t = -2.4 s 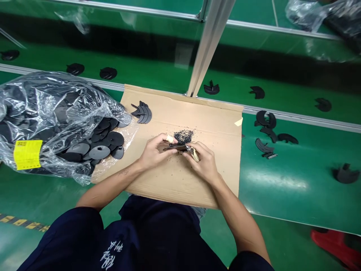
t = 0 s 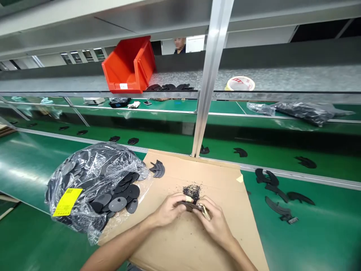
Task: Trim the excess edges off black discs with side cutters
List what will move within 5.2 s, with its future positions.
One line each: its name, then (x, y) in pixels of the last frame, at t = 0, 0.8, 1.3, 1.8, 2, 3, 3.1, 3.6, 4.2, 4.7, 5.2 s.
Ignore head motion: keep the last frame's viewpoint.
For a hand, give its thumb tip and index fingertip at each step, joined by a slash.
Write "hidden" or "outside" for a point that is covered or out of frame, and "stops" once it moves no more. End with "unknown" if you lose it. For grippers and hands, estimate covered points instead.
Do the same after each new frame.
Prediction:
side cutters with pale yellow handles: (204, 211) (202, 207) (199, 207) (202, 206) (211, 205) (203, 201) (204, 201) (203, 201) (203, 207) (203, 210) (203, 215)
black plastic disc assembly: (189, 205) (167, 141) (145, 142) stops
black crescent-shaped plastic piece: (204, 150) (204, 150) (204, 150) (188, 144) (180, 141) (187, 209) (188, 207) (187, 208) (188, 217) (187, 219) (189, 220)
black plastic disc: hidden hidden hidden hidden hidden hidden (129, 188) (145, 186) (185, 207) (184, 212) (186, 216)
left hand: (187, 202)/(191, 203) (165, 139)/(166, 141) (186, 143)/(185, 143) (200, 140)/(197, 138) (184, 138)/(183, 135) (140, 186)/(136, 186) (132, 188)/(127, 183) (148, 186)/(149, 186) (183, 206)/(185, 202) (184, 209)/(189, 199) (185, 213)/(192, 206)
right hand: (195, 206)/(196, 208) (201, 202)/(199, 199) (199, 205)/(197, 200) (206, 207)/(197, 194) (207, 201)/(200, 191) (191, 200)/(194, 200) (192, 199)/(195, 199) (191, 200)/(196, 202) (191, 205)/(195, 207) (192, 208)/(195, 211) (190, 209)/(198, 215)

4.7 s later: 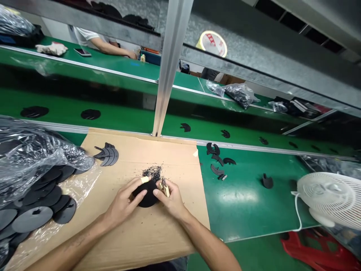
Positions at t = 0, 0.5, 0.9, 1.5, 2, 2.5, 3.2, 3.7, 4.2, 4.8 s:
side cutters with pale yellow handles: (165, 187) (164, 191) (162, 194) (161, 199) (160, 200) (159, 202) (163, 201) (165, 192) (173, 175) (156, 184)
black crescent-shaped plastic piece: (148, 199) (150, 200) (147, 198) (145, 196) (145, 197) (142, 199) (148, 200) (148, 196) (138, 184) (142, 184)
black plastic disc: (145, 193) (147, 197) (144, 196) (143, 196) (142, 197) (140, 199) (146, 199) (147, 192) (137, 184) (140, 184)
left hand: (145, 190)/(151, 179) (146, 193)/(154, 185) (145, 197)/(148, 182) (144, 195)/(148, 189) (144, 197)/(148, 191) (142, 199)/(146, 191) (148, 196)/(150, 198) (150, 188)/(153, 184) (141, 177)/(144, 175) (142, 187)/(144, 179)
right hand: (153, 190)/(157, 188) (151, 190)/(159, 192) (150, 192)/(152, 192) (150, 196)/(150, 196) (149, 198)/(149, 197) (148, 199)/(147, 198) (152, 203)/(154, 201) (154, 190)/(158, 193) (161, 175)/(161, 167) (155, 182)/(151, 175)

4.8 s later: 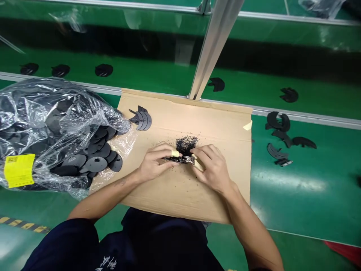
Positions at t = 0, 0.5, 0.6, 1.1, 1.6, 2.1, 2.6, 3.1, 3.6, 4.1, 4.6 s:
side cutters with pale yellow handles: (195, 162) (193, 164) (193, 164) (194, 165) (195, 157) (201, 168) (198, 175) (198, 165) (192, 173) (194, 166) (192, 166)
black crescent-shaped plastic piece: (179, 160) (177, 162) (177, 162) (177, 162) (178, 155) (178, 164) (176, 181) (178, 164) (177, 161) (178, 165) (178, 166)
black plastic disc: (177, 160) (176, 162) (176, 162) (175, 162) (176, 155) (177, 164) (176, 181) (177, 163) (175, 161) (176, 165) (177, 166)
left hand: (179, 164)/(182, 155) (180, 165)/(182, 158) (181, 165)/(182, 159) (180, 166)/(181, 160) (182, 159)/(184, 151) (184, 174)/(186, 161) (182, 178)/(182, 176) (173, 155)/(177, 155) (179, 162)/(182, 158) (175, 162)/(182, 160) (179, 167)/(182, 162)
right hand: (193, 160)/(188, 151) (191, 160)/(187, 153) (192, 160)/(187, 153) (194, 161)/(188, 159) (200, 155)/(195, 152) (188, 166)/(190, 164) (186, 173)/(187, 173) (184, 166)/(186, 157) (189, 166)/(184, 165) (192, 161)/(188, 156) (190, 161)/(186, 154)

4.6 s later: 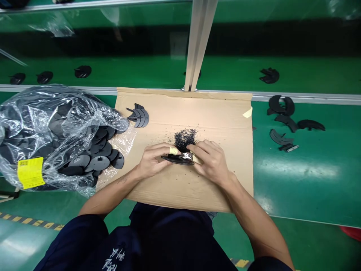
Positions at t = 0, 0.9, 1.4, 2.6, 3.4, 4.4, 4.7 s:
side cutters with pale yellow handles: (192, 157) (191, 152) (210, 154) (208, 145) (184, 160) (211, 139) (206, 144)
black crescent-shaped plastic piece: (179, 160) (181, 156) (188, 151) (126, 70) stops
black plastic disc: (178, 160) (179, 156) (187, 151) (126, 70) stops
black crescent-shaped plastic piece: (204, 71) (204, 71) (204, 71) (185, 73) (155, 166) (192, 145) (185, 149)
left hand: (178, 159)/(180, 154) (182, 159)/(183, 151) (181, 143)/(192, 145) (194, 63)/(191, 57) (142, 149)/(142, 147) (182, 131)/(181, 127) (176, 135)/(174, 133)
right hand: (190, 153)/(186, 146) (197, 149)/(191, 147) (198, 149)/(197, 148) (208, 144)/(202, 134) (174, 160)/(172, 157) (194, 140)/(196, 135) (192, 146)/(192, 139)

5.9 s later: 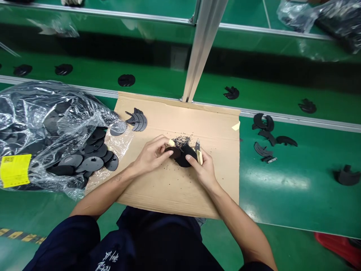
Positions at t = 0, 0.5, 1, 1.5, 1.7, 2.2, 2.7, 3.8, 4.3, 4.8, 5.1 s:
side cutters with pale yellow handles: (199, 153) (199, 152) (197, 157) (194, 161) (191, 164) (193, 166) (193, 166) (195, 166) (196, 162) (189, 158) (189, 158)
black crescent-shaped plastic piece: (186, 157) (185, 157) (182, 158) (178, 157) (177, 159) (179, 161) (177, 163) (174, 170) (175, 166) (175, 156) (176, 156)
black plastic disc: (174, 152) (176, 152) (177, 155) (175, 157) (174, 159) (177, 160) (175, 162) (173, 171) (173, 166) (173, 155) (173, 155)
left hand: (173, 150)/(173, 146) (176, 152)/(173, 146) (179, 154)/(176, 143) (178, 159)/(179, 152) (179, 160)/(182, 154) (180, 164)/(184, 156) (180, 166)/(182, 157) (177, 168)/(178, 166) (171, 163)/(182, 163) (177, 158)/(179, 152) (176, 159)/(179, 152)
right hand: (186, 153)/(187, 149) (186, 154)/(186, 147) (184, 158)/(184, 153) (182, 161)/(184, 155) (186, 159)/(183, 161) (183, 163)/(182, 162) (183, 163)/(181, 162) (179, 170)/(181, 163) (180, 164)/(184, 162) (187, 156)/(183, 149) (187, 156)/(183, 149)

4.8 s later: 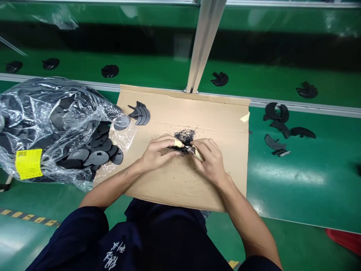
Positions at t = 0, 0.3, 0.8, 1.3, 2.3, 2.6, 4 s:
side cutters with pale yellow handles: (195, 152) (195, 153) (196, 152) (199, 146) (212, 151) (197, 154) (196, 151)
black crescent-shaped plastic piece: (180, 150) (180, 150) (181, 151) (182, 145) (180, 153) (183, 155) (185, 156)
black plastic disc: (178, 149) (178, 150) (179, 150) (179, 145) (179, 152) (181, 155) (183, 156)
left hand: (182, 152)/(184, 145) (181, 153)/(184, 146) (182, 153)/(184, 147) (182, 146)/(184, 141) (178, 150)/(185, 148) (180, 154)/(185, 149) (182, 155)/(190, 150)
right hand: (193, 150)/(188, 143) (192, 150)/(188, 143) (198, 146)/(193, 145) (200, 146)/(195, 141) (203, 147)/(200, 145) (197, 150)/(190, 147) (202, 146)/(193, 141)

